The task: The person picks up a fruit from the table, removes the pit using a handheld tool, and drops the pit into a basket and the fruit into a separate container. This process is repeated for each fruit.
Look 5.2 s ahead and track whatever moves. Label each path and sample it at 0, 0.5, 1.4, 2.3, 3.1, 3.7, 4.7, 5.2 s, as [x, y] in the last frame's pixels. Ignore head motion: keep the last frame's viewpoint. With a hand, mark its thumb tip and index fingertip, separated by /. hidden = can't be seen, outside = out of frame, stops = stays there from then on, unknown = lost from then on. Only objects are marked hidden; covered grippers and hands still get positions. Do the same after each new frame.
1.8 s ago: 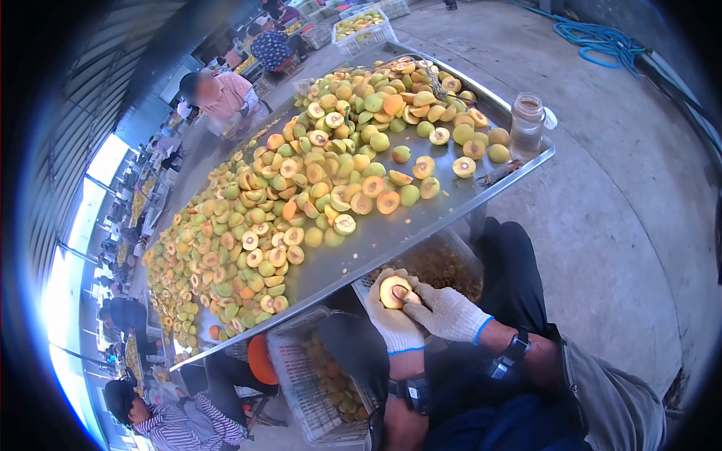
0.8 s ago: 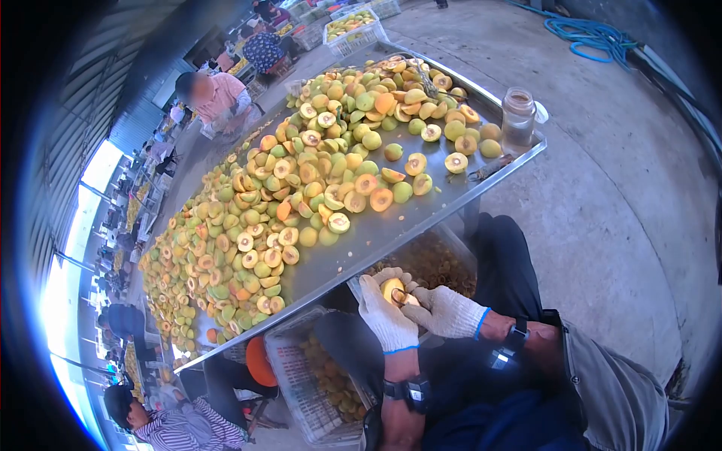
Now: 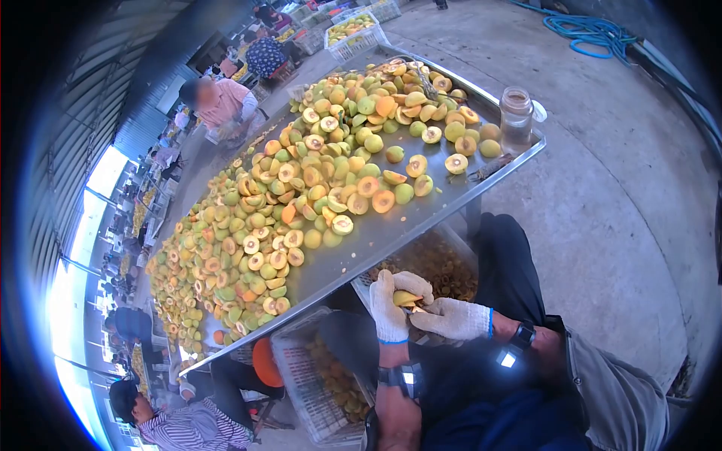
wooden-handled pitting tool: [419, 310] [418, 313] [423, 279] [431, 278] [425, 270] [425, 268] [411, 289] [403, 292]
green-yellow peach half: [342, 224] [342, 224] [342, 224] [353, 227] [394, 283] [401, 298] [384, 290] [389, 291]
left hand: [382, 275]/[414, 294] [379, 274]/[410, 295] [304, 266]/[295, 269] [355, 228]/[347, 222] [382, 289]/[384, 265] [407, 309]/[403, 285] [356, 289]/[380, 272] [367, 287]/[385, 277]
right hand: [412, 317]/[421, 340] [419, 312]/[443, 330] [423, 279]/[428, 301] [429, 281]/[435, 300] [419, 285]/[427, 283] [417, 289]/[417, 289] [413, 305]/[424, 294] [403, 306]/[415, 296]

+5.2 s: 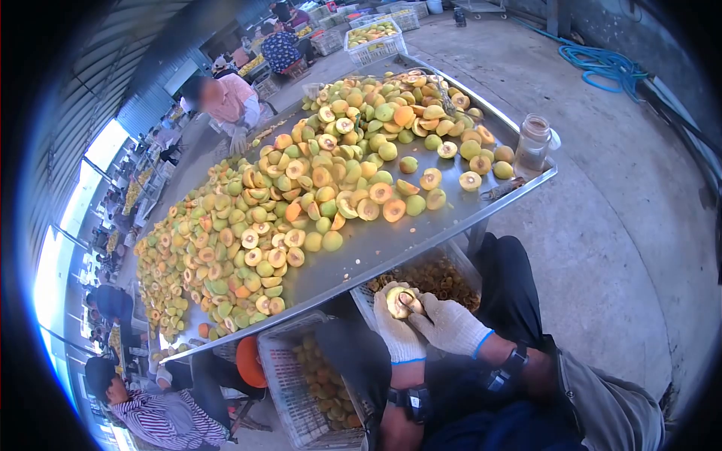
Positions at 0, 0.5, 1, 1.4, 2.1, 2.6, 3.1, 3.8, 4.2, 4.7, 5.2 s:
wooden-handled pitting tool: [413, 303] [413, 306] [415, 299] [423, 287] [424, 294] [428, 292] [435, 299] [442, 300] [440, 306] [442, 306] [437, 309]
green-yellow peach half: [400, 301] [400, 303] [403, 300] [410, 284] [411, 285] [419, 282] [425, 288] [435, 287] [437, 297] [434, 293] [431, 299]
left hand: [377, 295]/[395, 286] [379, 295]/[393, 290] [382, 290]/[396, 285] [388, 272]/[409, 269] [387, 266]/[419, 269] [395, 264]/[427, 267] [406, 268]/[433, 275] [416, 265]/[442, 273] [427, 274]/[444, 282] [415, 269]/[436, 281] [403, 279]/[433, 285]
right hand: [413, 317]/[425, 308] [412, 318]/[425, 303] [416, 312]/[431, 300] [424, 300]/[432, 296] [421, 301]/[423, 310] [424, 303]/[431, 302] [427, 301]/[448, 336] [437, 302]/[455, 327] [434, 311]/[437, 320] [433, 308]/[441, 335] [433, 317]/[438, 333]

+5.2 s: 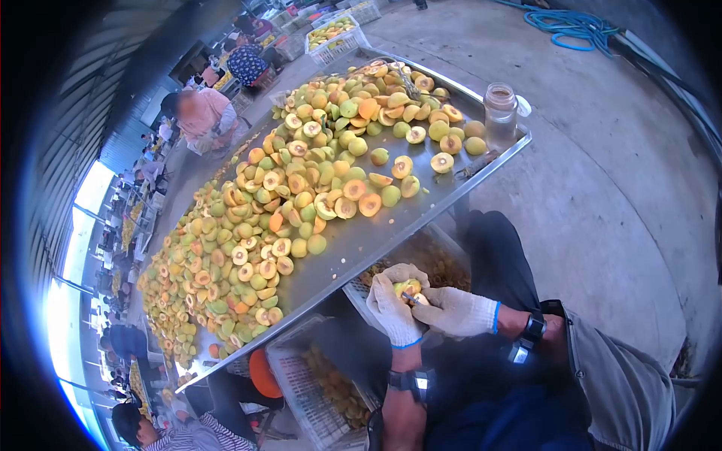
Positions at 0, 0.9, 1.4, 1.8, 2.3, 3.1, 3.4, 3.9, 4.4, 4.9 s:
wooden-handled pitting tool: [419, 299] [418, 299] [414, 300] [411, 295] [386, 229] [399, 225] stops
dark-handled pitting tool: [476, 166] [476, 166] [476, 166] [476, 166] [476, 166] [477, 164] [478, 163] [463, 160] [408, 287] [406, 302]
green-yellow peach half: [407, 290] [405, 293] [400, 292] [391, 296] [377, 303] [395, 294] [392, 289] [379, 297] [391, 298] [394, 301]
left hand: [377, 274]/[409, 275] [375, 269]/[405, 274] [369, 277]/[395, 275] [360, 289]/[387, 281] [350, 298]/[365, 287] [370, 284]/[386, 276] [367, 281]/[381, 274] [354, 289]/[369, 281] [363, 292]/[378, 283] [366, 294]/[384, 285]
right hand: [414, 308]/[424, 322] [411, 305]/[427, 328] [409, 309]/[414, 310] [407, 303]/[412, 310] [389, 236]/[392, 225] [463, 162]/[463, 161] [475, 166]/[472, 163] [470, 165]/[467, 157] [421, 295]/[420, 289] [414, 312]/[421, 297]

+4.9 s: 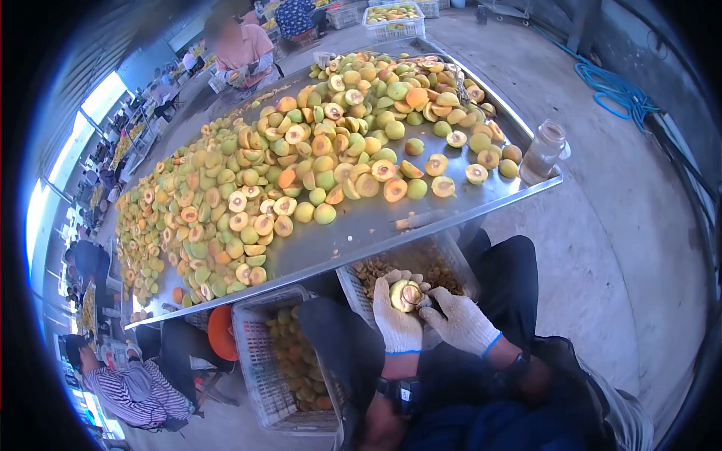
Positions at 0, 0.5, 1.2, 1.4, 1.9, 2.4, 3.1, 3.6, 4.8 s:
dark-handled pitting tool: [420, 299] [421, 301] [419, 305] [419, 305] [423, 315] [426, 319] [432, 312] [430, 317] [440, 307]
green-yellow peach half: [405, 295] [408, 297] [406, 299] [408, 298] [413, 303] [421, 305] [431, 297] [428, 305] [410, 291]
left hand: [378, 281]/[398, 276] [383, 281]/[400, 279] [388, 286]/[405, 280] [391, 284]/[410, 277] [394, 280]/[420, 287] [414, 279]/[434, 294] [422, 271]/[448, 287] [406, 268]/[439, 297] [375, 270]/[412, 271]
right hand: [424, 311]/[432, 298] [422, 310]/[432, 302] [418, 312]/[428, 312] [423, 315]/[427, 319] [423, 323]/[427, 324] [422, 328]/[421, 334] [436, 320]/[438, 346] [431, 324]/[438, 344] [449, 309]/[452, 336]

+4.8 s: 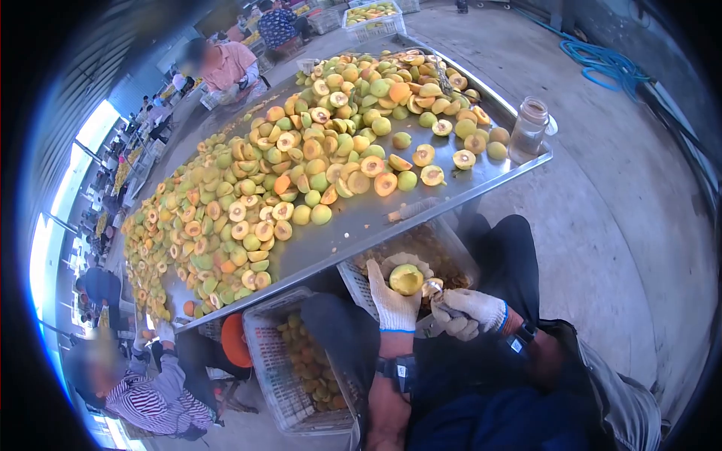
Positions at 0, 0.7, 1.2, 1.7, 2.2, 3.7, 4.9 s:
wooden-handled pitting tool: [411, 210] [411, 210] [411, 210] [411, 210] [397, 225] [416, 290] [422, 293]
dark-handled pitting tool: [435, 292] [422, 269] [475, 167] [489, 170] [497, 169] stops
green-yellow peach half: [406, 280] [287, 369] hidden hidden hidden hidden hidden
orange peach half: [371, 167] [371, 167] [371, 167] [376, 162] [341, 220] [403, 282] [415, 279]
orange peach half: [385, 184] [385, 184] [385, 184] [387, 179] [389, 200] stops
left hand: [369, 262]/[405, 260] [251, 359]/[244, 360] [375, 222]/[374, 219] [387, 180]/[365, 171] [338, 215]/[341, 212] [376, 271]/[397, 265] [380, 263]/[408, 265]
right hand: [443, 293]/[449, 320] [419, 284]/[428, 279] [475, 174]/[475, 167] [487, 168]/[483, 166] [396, 221]/[408, 216] [418, 296]/[425, 286] [424, 298]/[424, 310]

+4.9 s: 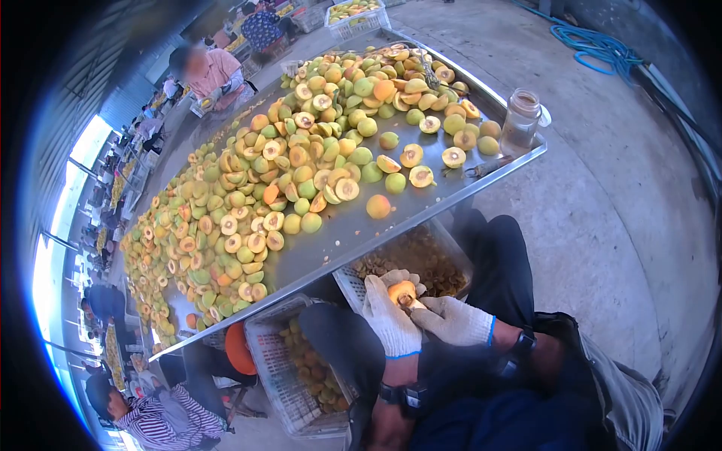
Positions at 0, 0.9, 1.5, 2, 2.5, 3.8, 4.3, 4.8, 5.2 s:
wooden-handled pitting tool: [413, 303] [423, 298] [421, 308] [419, 315] [419, 316] [424, 311] [421, 304] stops
orange peach half: [402, 293] [411, 292] [413, 302] [413, 304] [415, 307] [419, 305] [414, 294] stops
left hand: [367, 277]/[396, 277] [369, 274]/[404, 261] [371, 279]/[411, 283] [378, 267]/[419, 290] [394, 263]/[427, 294] [391, 277]/[426, 292] [381, 268]/[419, 276] [384, 270]/[412, 271] [388, 270]/[406, 274]
right hand: [413, 310]/[416, 320] [423, 306]/[421, 320] [423, 317]/[423, 327] [422, 317]/[442, 341] [421, 318]/[436, 344] [426, 314]/[446, 331] [424, 309]/[437, 326] [425, 302]/[439, 324] [419, 308]/[420, 314]

